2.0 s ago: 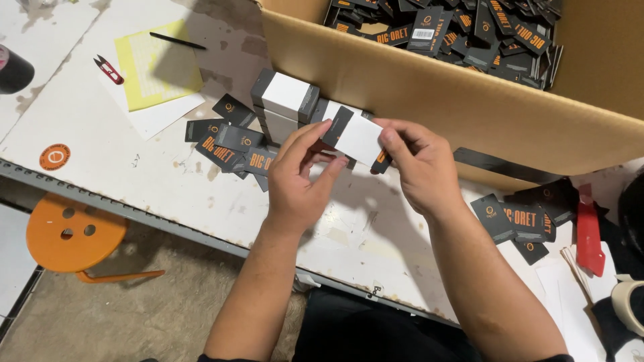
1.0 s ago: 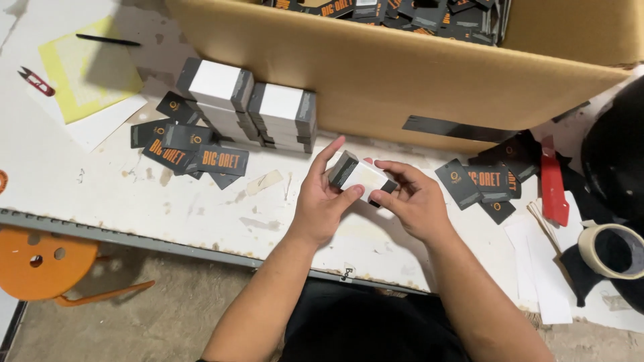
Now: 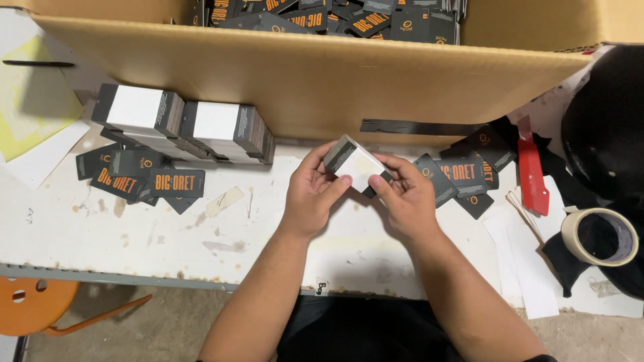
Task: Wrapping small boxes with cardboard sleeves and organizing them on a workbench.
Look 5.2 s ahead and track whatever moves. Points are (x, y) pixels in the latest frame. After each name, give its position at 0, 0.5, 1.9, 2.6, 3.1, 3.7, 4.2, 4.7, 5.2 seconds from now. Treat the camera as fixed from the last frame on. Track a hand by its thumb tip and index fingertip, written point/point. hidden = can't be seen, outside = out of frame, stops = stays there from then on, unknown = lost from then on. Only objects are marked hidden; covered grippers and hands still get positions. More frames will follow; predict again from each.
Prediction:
stack of black cards with white paper sleeve: (357, 168) (353, 171) (357, 179) (356, 183) (354, 194) (343, 190) (341, 196) (330, 199) (328, 199)
left hand: (350, 177)/(340, 144) (354, 186)/(343, 153) (356, 193)/(353, 162) (362, 200)/(357, 166) (360, 209)/(348, 173) (351, 213)/(340, 166) (355, 226)/(353, 168) (342, 215)/(340, 180) (334, 217)/(337, 166)
right hand: (373, 175)/(376, 153) (363, 180)/(372, 162) (375, 180)/(382, 181) (373, 178)/(378, 184) (373, 189)/(376, 196) (363, 195)/(369, 181) (357, 193)/(361, 191) (349, 198)/(352, 197) (349, 199)/(350, 199)

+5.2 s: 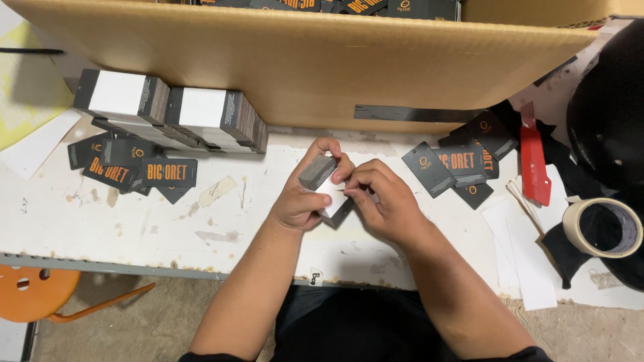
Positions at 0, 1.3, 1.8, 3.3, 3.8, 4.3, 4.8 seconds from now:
stack of black cards with white paper sleeve: (327, 188) (323, 188) (322, 189) (319, 190) (321, 189) (319, 184) (315, 175)
left hand: (332, 205)/(335, 154) (329, 204)/(335, 156) (326, 203)/(333, 154) (322, 198)/(329, 150) (324, 199)/(332, 154) (324, 194)/(326, 151) (322, 181)/(309, 141)
right hand: (348, 188)/(350, 188) (338, 199)/(335, 189) (344, 194)/(337, 196) (420, 124)/(428, 127) (414, 121)/(422, 125) (338, 195)/(364, 177) (335, 185)/(334, 163)

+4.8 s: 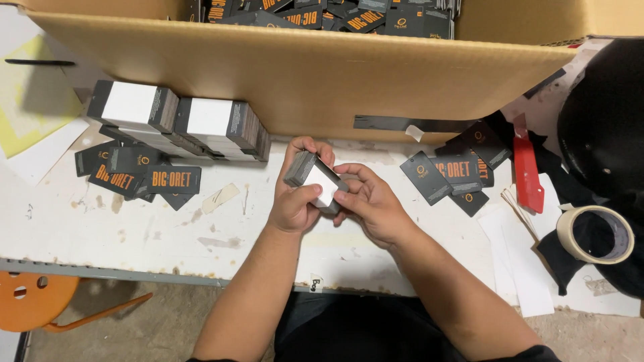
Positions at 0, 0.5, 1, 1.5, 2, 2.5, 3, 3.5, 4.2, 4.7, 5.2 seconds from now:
stack of black cards with white paper sleeve: (317, 182) (338, 165) (339, 158) (334, 175) (347, 184) (351, 185) (360, 185) (357, 193) stops
left hand: (324, 187)/(312, 149) (328, 172)/(319, 138) (335, 176)/(320, 138) (334, 183)/(321, 140) (352, 192)/(343, 176) (351, 195)/(343, 188) (341, 190)/(353, 191) (354, 194)/(350, 187) (352, 190)/(349, 190) (353, 200)/(347, 186) (349, 192)/(348, 184)
right hand: (336, 192)/(336, 171) (354, 177)/(367, 142) (349, 183)/(367, 152) (357, 184)/(351, 184) (356, 192)/(358, 160) (363, 195)/(361, 178) (366, 194)/(364, 174) (369, 192)/(366, 178) (354, 205)/(357, 179) (355, 199)/(359, 181) (355, 196)/(359, 180)

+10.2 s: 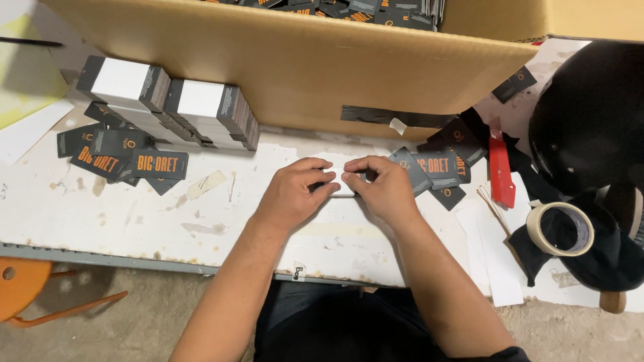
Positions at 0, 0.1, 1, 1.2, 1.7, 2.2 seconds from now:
small piece of masking tape: (397, 126) (397, 126) (346, 166) (339, 170) (337, 174) (334, 177)
right hand: (347, 181)/(348, 173) (347, 178)/(354, 162) (354, 169)/(355, 168) (347, 173)/(348, 175) (339, 177)/(349, 181) (335, 177)/(346, 182)

